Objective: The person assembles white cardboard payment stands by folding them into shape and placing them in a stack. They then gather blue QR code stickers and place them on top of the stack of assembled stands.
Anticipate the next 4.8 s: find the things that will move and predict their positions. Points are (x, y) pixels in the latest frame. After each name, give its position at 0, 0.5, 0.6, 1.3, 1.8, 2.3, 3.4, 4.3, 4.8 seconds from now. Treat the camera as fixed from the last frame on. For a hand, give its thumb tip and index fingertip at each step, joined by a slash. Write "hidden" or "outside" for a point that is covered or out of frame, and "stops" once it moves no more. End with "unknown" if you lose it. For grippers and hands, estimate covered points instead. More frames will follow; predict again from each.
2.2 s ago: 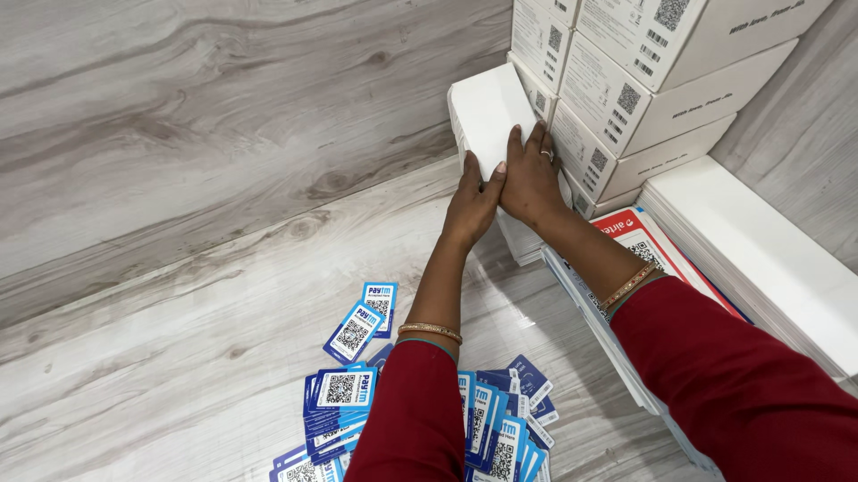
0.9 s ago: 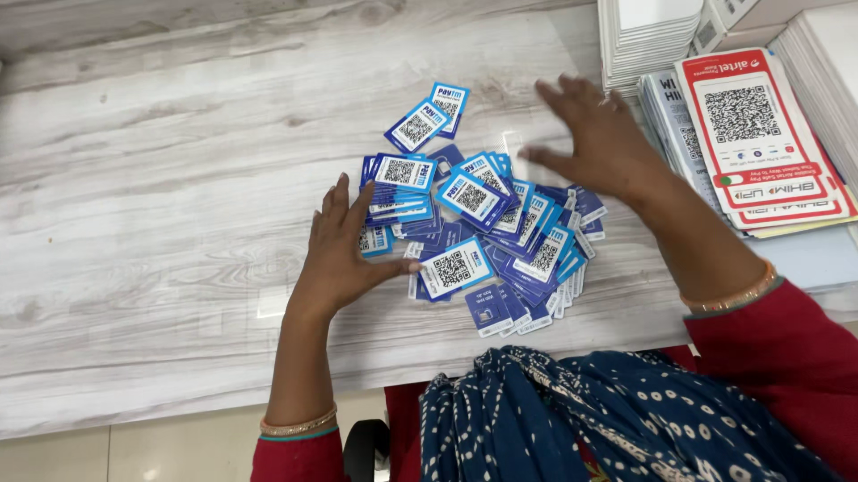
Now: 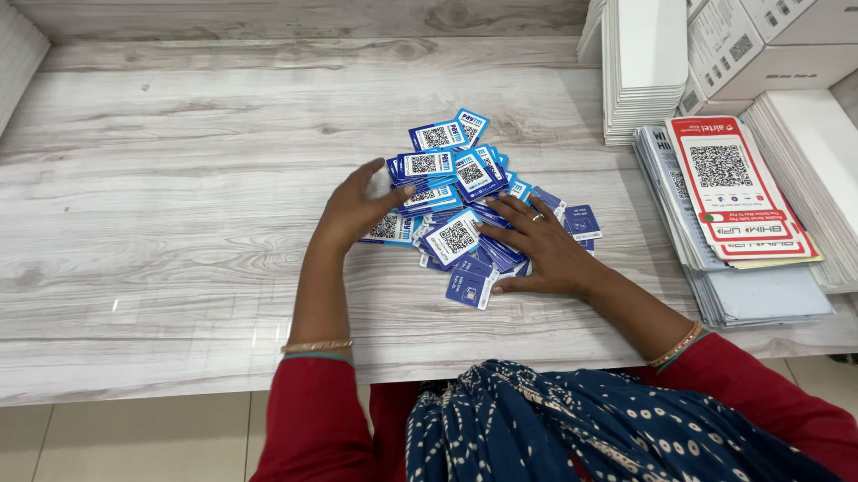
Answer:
bunch of blue Paytm QR stickers: (424, 166) (434, 158) (433, 156) (473, 120) (494, 115) (495, 113) (478, 142) (491, 128) (489, 130)
left hand: (418, 195)/(380, 164) (444, 190)/(414, 153) (442, 186)/(413, 154) (484, 154)/(445, 120) (444, 184)/(409, 155) (422, 129)/(412, 130) (468, 158)/(455, 150) (407, 145)/(393, 137) (398, 134)/(382, 127)
right hand: (493, 296)/(477, 229) (488, 241)/(479, 191) (490, 196)/(486, 162) (480, 140)/(469, 128) (494, 123)/(489, 112) (495, 124)/(491, 110) (485, 157)/(478, 136) (491, 143)/(500, 102) (487, 146)/(497, 103)

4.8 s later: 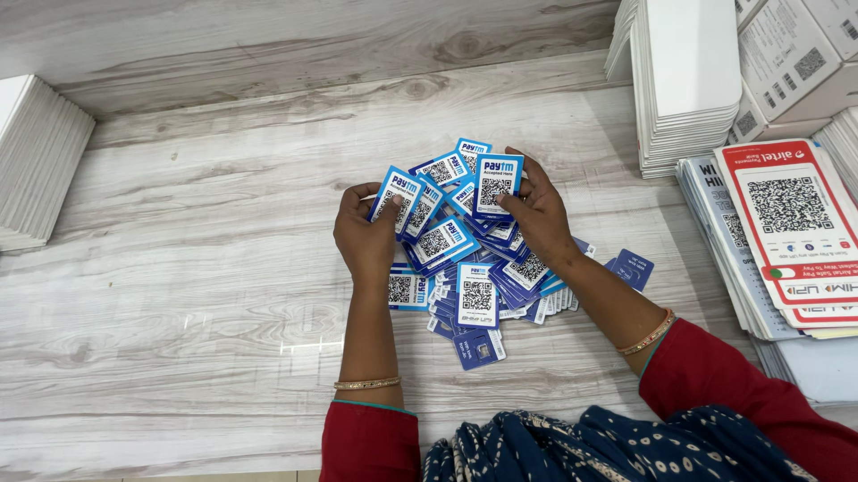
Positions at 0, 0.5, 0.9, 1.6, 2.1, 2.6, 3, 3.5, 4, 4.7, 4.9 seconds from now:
bunch of blue Paytm QR stickers: (496, 186) (494, 189) (494, 189) (467, 199) (487, 201) (516, 214) (595, 270) (758, 223) outside outside outside
left hand: (399, 197)/(383, 190) (393, 200)/(379, 192) (384, 194)/(366, 189) (457, 198)/(442, 191) (483, 213)/(469, 189) (535, 261)/(535, 179) (640, 320)/(661, 216) outside/(856, 199) outside outside outside
right hand: (498, 198)/(506, 150) (496, 201)/(503, 153) (497, 202)/(504, 153) (486, 203)/(488, 162) (496, 210)/(494, 176) (533, 227)/(523, 194) (647, 257)/(602, 216) outside outside outside outside

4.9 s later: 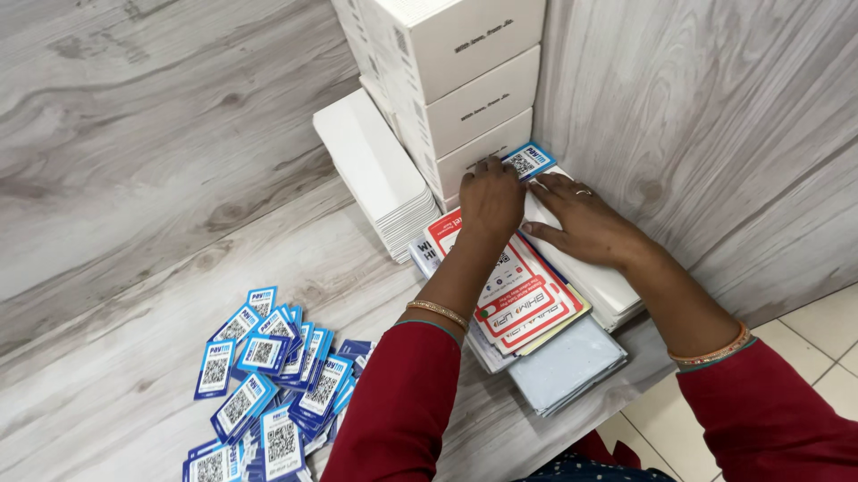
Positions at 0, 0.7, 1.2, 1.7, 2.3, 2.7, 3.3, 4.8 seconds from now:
bunch of blue Paytm QR stickers: (263, 352) (263, 352) (251, 352) (275, 328) (254, 321) (265, 313) (288, 292) (294, 291)
left hand: (520, 186)/(508, 177) (241, 345)/(233, 335) (240, 358)/(210, 350) (230, 376)/(195, 360) (235, 350)/(227, 342) (223, 350)/(233, 339) (250, 347)/(223, 336) (250, 325)/(240, 313)
right hand: (528, 229)/(533, 183) (391, 320)/(386, 270) (265, 377)/(263, 331) (285, 349)/(286, 303) (272, 329)/(279, 304) (278, 322)/(280, 309) (300, 300)/(303, 285) (299, 302)/(308, 278)

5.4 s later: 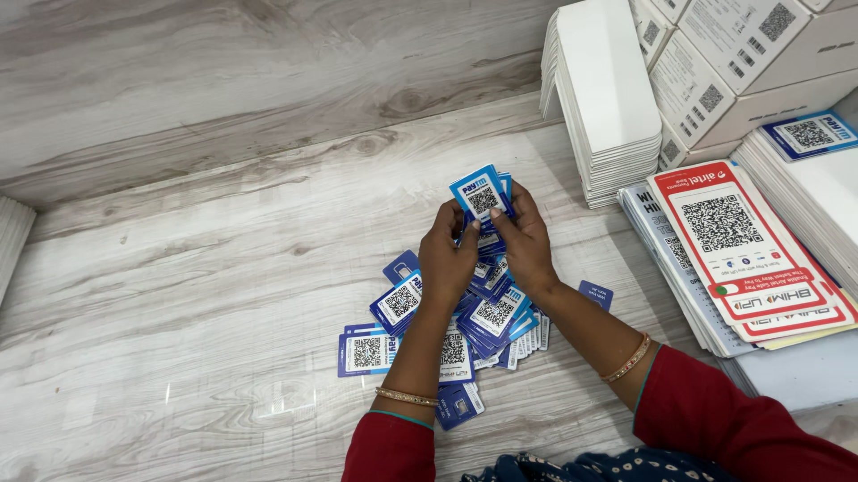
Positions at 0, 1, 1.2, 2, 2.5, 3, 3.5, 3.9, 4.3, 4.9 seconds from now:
bunch of blue Paytm QR stickers: (481, 199) (475, 215) (482, 208) (742, 170) (806, 123) (790, 120) stops
bunch of blue Paytm QR stickers: (402, 301) (402, 301) (402, 301) (402, 301) (402, 301) (402, 301) (402, 301) (402, 301) (402, 301) (405, 284)
left hand: (475, 224)/(469, 206) (468, 230)/(446, 192) (497, 245)/(458, 197) (804, 215)/(770, 170) (848, 148)/(843, 110) (814, 137)/(796, 134) (810, 162)/(823, 106) (509, 252)/(487, 227) (357, 291)/(344, 280) (417, 310)/(383, 281)
right hand: (492, 211)/(496, 181) (480, 228)/(486, 203) (491, 222)/(497, 199) (842, 201)/outside (843, 197)/outside (830, 195)/outside (801, 201)/(837, 146) (787, 217)/(820, 160) (544, 315)/(538, 246) (426, 307)/(418, 261)

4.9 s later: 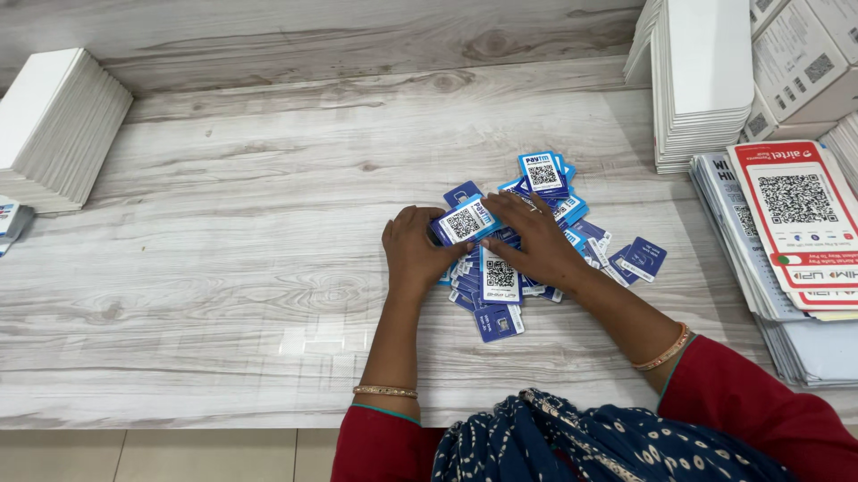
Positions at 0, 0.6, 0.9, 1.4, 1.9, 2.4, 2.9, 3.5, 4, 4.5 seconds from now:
bunch of blue Paytm QR stickers: (464, 222) (505, 210) (538, 187) (536, 193) (502, 217) (529, 196) (512, 215) (498, 240) (501, 253) (586, 206)
left hand: (472, 250)/(442, 218) (511, 245)/(480, 219) (468, 239)/(435, 213) (479, 232)/(446, 212) (512, 255)/(485, 228) (487, 258)/(451, 231) (494, 235)/(467, 218) (520, 299)/(497, 192) (518, 304)/(506, 208) (583, 254)/(566, 213)
right hand: (483, 245)/(482, 201) (512, 210)/(518, 163) (554, 173)/(552, 149) (551, 181)/(540, 157) (508, 220)/(508, 174) (543, 185)/(537, 160) (518, 205)/(516, 173) (507, 229)/(497, 181) (507, 234)/(493, 189) (620, 185)/(610, 155)

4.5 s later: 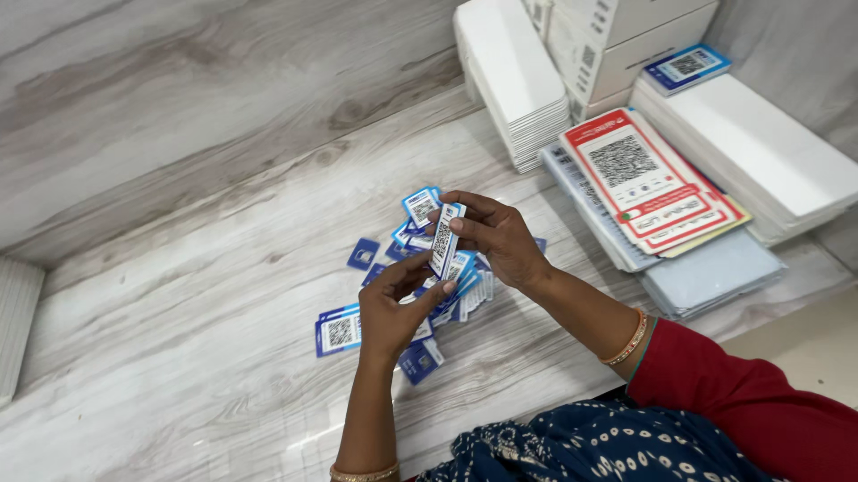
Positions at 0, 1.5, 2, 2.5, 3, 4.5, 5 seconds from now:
bunch of blue Paytm QR stickers: (445, 241) (685, 61) (669, 70) stops
bunch of blue Paytm QR stickers: (424, 208) (424, 208) (424, 208) (424, 208) (421, 216) (441, 217) (447, 221)
left hand: (450, 287)/(429, 255) (670, 92)/(665, 80) (528, 194)/(509, 177) (377, 249)/(369, 237) (434, 245)/(416, 227) (408, 234)/(391, 215) (400, 237)/(391, 218)
right hand: (452, 221)/(439, 197) (709, 107)/(723, 56) (709, 106)/(725, 65) (451, 242)/(443, 192) (452, 226)/(444, 198) (443, 221)/(438, 185) (451, 220)/(450, 191)

